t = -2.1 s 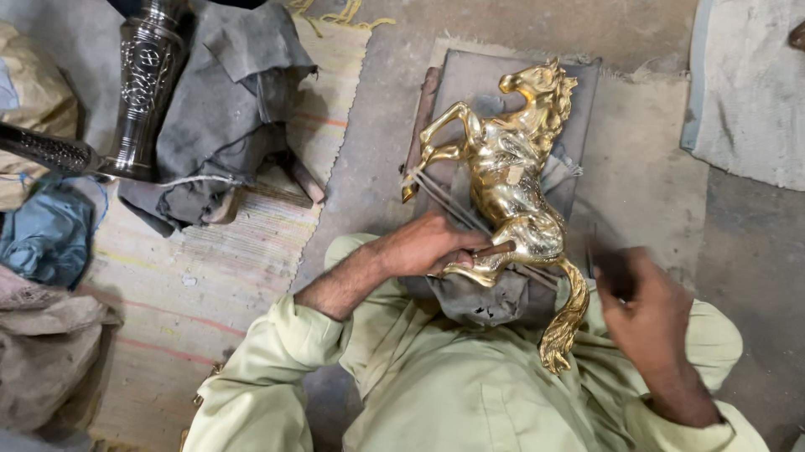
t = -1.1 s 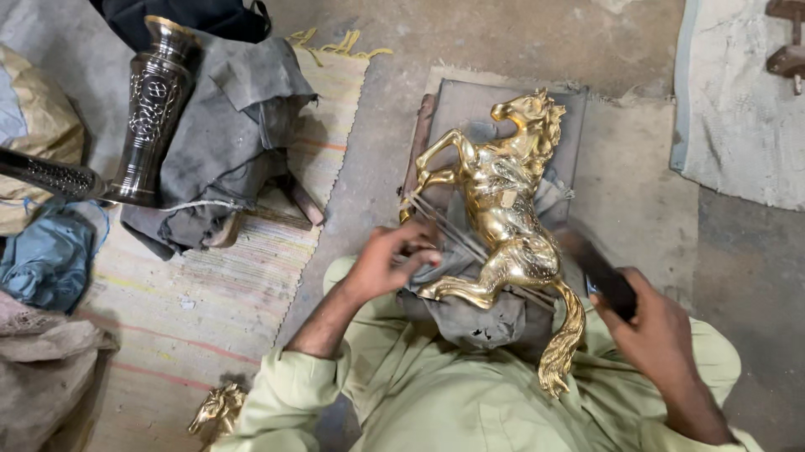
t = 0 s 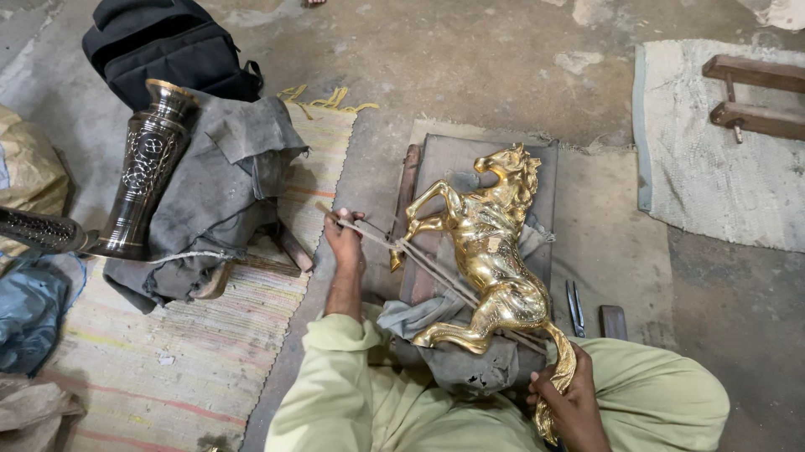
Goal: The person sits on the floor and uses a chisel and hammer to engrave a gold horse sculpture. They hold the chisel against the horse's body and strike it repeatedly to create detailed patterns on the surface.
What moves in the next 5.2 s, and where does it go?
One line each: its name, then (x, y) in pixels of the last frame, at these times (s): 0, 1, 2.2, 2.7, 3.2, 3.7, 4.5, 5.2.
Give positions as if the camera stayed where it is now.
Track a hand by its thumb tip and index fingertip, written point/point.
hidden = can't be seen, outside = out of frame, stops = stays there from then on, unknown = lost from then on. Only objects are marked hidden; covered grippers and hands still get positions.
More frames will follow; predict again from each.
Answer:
gold horse sculpture: (491, 260) (492, 248) (475, 279) (473, 276) (476, 270) (477, 268) (485, 261) (485, 261)
small chisel: (332, 216) (302, 280) hidden hidden hidden hidden (361, 280) hidden
grey rope loop: (434, 267) (394, 291) (459, 321) (457, 315) (466, 313) (464, 330) (462, 321) (475, 319)
left hand: (343, 210)/(349, 214) (313, 276)/(317, 284) (397, 314)/(397, 322) (394, 319)/(387, 290) (398, 323)/(389, 315) (399, 330)/(395, 315) (357, 291)/(357, 281) (420, 256)/(432, 246)
right hand: (533, 369)/(557, 339) (582, 337)/(587, 298) (524, 325)/(537, 306) (560, 314)/(578, 299) (555, 322)/(548, 332) (533, 343)/(538, 328) (535, 343)/(539, 319) (547, 349)/(554, 322)

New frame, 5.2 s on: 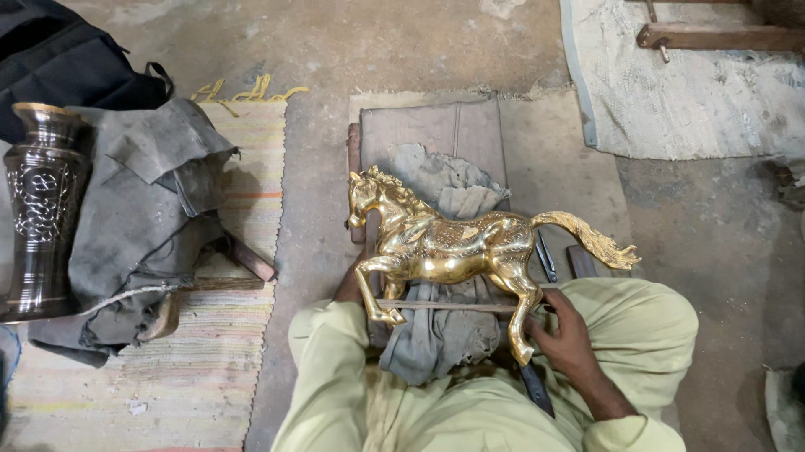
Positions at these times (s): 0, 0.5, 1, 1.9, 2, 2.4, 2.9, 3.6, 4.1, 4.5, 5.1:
small chisel: hidden hidden hidden hidden hidden (343, 247) (355, 251) (456, 226) (460, 230) stops
dark wooden hammer bar: (536, 388) (536, 388) (536, 388) (536, 388) (536, 388) (536, 388) (537, 378) (663, 258) (552, 162) (559, 159) (549, 145)
grey rope loop: (450, 306) (446, 306) (448, 309) (444, 303) (442, 301) (446, 281) (463, 316) stops
left hand: (381, 250)/(391, 236) (393, 243)/(397, 233) (396, 256)/(398, 250) (394, 258)/(389, 248) (396, 260)/(390, 246) (346, 256)/(347, 242) (386, 277)/(374, 256) (470, 242)/(462, 229) (466, 249)/(461, 227) (474, 245)/(464, 226) (473, 244)/(464, 228)
right hand: (523, 317)/(525, 290) (522, 318)/(524, 288) (523, 319)/(524, 293) (529, 326)/(528, 299) (528, 326)/(526, 300) (545, 303)/(539, 292) (504, 329)/(513, 308) (646, 264)/(626, 241) (557, 176)/(525, 147) (564, 163)/(536, 145) (569, 154)/(545, 127)

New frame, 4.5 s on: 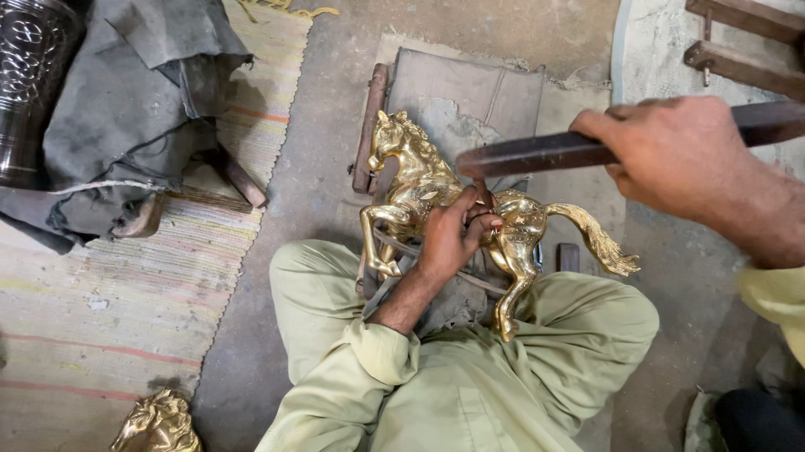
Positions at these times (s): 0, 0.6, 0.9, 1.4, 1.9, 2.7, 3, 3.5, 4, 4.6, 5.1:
small chisel: (482, 197) (483, 195) (487, 201) (491, 199) (492, 199) (498, 206) (495, 210) (491, 207) (485, 203) (498, 209) (496, 214)
dark wooden hammer bar: (629, 142) (622, 124) (621, 127) (636, 138) (643, 129) (655, 159) (663, 171) (671, 170) (664, 161) (666, 177) (665, 181)
left hand: (489, 216)/(485, 193) (489, 214)/(485, 195) (492, 217)/(488, 194) (493, 221)/(491, 200) (490, 220)/(491, 194) (496, 226)/(496, 207) (489, 224)/(487, 206) (496, 229)/(488, 207) (492, 230)/(486, 210) stops
right hand: (618, 152)/(595, 125) (627, 143)/(611, 109) (627, 152)/(612, 116) (635, 162)/(619, 128) (636, 159)/(628, 116) (655, 174)/(632, 141) (663, 179)/(635, 151) (642, 173)/(635, 153) (633, 173)/(624, 145) (644, 184)/(629, 159) (635, 186)/(628, 164)

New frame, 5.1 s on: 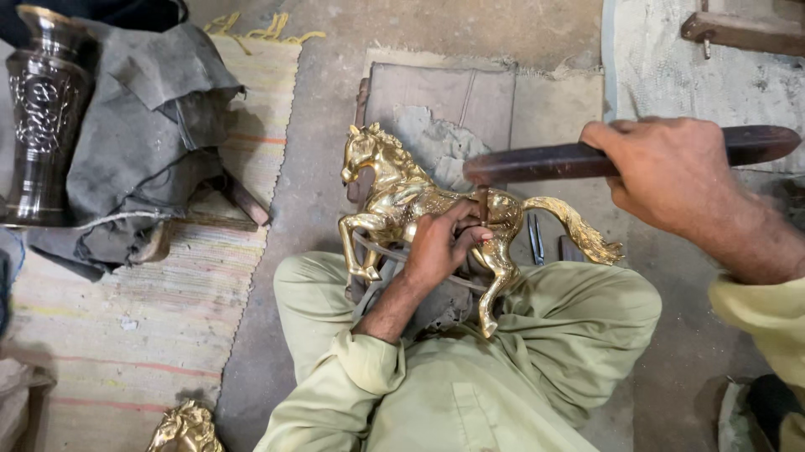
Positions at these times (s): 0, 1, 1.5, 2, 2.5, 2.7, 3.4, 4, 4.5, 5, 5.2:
small chisel: (484, 207) (484, 209) (484, 211) (486, 219) (485, 226) (484, 221) (494, 228) (490, 219) (489, 227) (494, 245) (496, 248)
dark wooden hammer bar: (631, 156) (602, 132) (603, 149) (606, 167) (631, 186) (614, 162) (620, 158) (640, 188) (623, 185) (637, 203) (622, 224)
left hand: (483, 229)/(476, 206) (484, 231)/(482, 212) (483, 233)/(484, 211) (469, 238)/(482, 216) (472, 241)/(484, 222) (480, 241)/(482, 221) (485, 240)/(494, 221) (488, 241)/(489, 223) (487, 246)/(487, 227) (478, 259)/(488, 246) (474, 262)/(488, 251)
right hand: (618, 163)/(607, 142) (604, 160)/(614, 136) (603, 171)/(608, 150) (620, 188)/(618, 165) (631, 188)/(623, 172) (631, 187)/(636, 162) (636, 202)/(633, 177) (636, 209)/(631, 180) (637, 205)/(637, 176) (649, 208)/(647, 186) (632, 222)/(637, 206)

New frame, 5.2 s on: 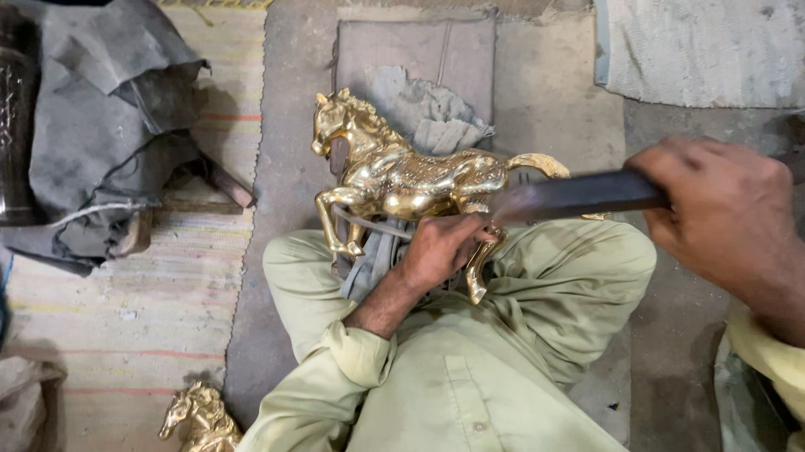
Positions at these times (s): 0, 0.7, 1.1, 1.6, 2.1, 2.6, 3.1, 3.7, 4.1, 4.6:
small chisel: (491, 223) (500, 217) (503, 218) (507, 205) (512, 217) (514, 215) (513, 220) stops
dark wooden hammer bar: (623, 191) (630, 185) (637, 165) (625, 215) (638, 213) (645, 208) (649, 217) (665, 183) (651, 224) (652, 217)
left hand: (470, 240)/(482, 228) (490, 235)/(494, 217) (497, 240)/(503, 224) (501, 232)/(505, 212) (503, 239)/(511, 223) (501, 238)/(506, 222) (500, 242)/(508, 224) (502, 250)/(511, 230) stops
right hand: (633, 188)/(638, 170) (657, 205)/(655, 173) (652, 191)/(663, 161) (604, 250)/(622, 233) (651, 237)/(654, 202) (650, 228)/(656, 195) (650, 231)/(650, 197) (648, 219)/(675, 195) (653, 238)/(653, 206) (659, 234)/(660, 204)

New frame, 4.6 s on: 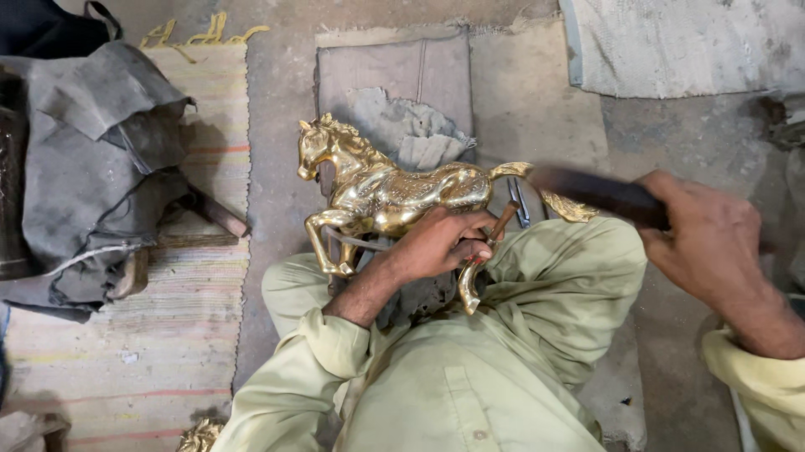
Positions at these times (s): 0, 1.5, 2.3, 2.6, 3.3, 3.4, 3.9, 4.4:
small chisel: (501, 223) (502, 231) (498, 233) (497, 241) (492, 233) (493, 235) (488, 239) (489, 245)
dark wooden hammer bar: (635, 205) (632, 217) (625, 214) (633, 196) (627, 208) (644, 178) (622, 182) (621, 193)
left hand: (488, 249)/(497, 232) (488, 260)/(494, 238) (487, 260)/(493, 241) (485, 263)/(493, 244) (479, 262)/(489, 240) (481, 265)/(486, 244) (476, 267)/(478, 248) (475, 272)/(479, 250)
right hand: (644, 220)/(642, 191) (627, 232)/(634, 206) (636, 229)/(630, 203) (622, 225)/(642, 199) (633, 223)/(632, 196) (622, 219)/(646, 193) (622, 214)/(635, 188) (617, 215)/(621, 184)

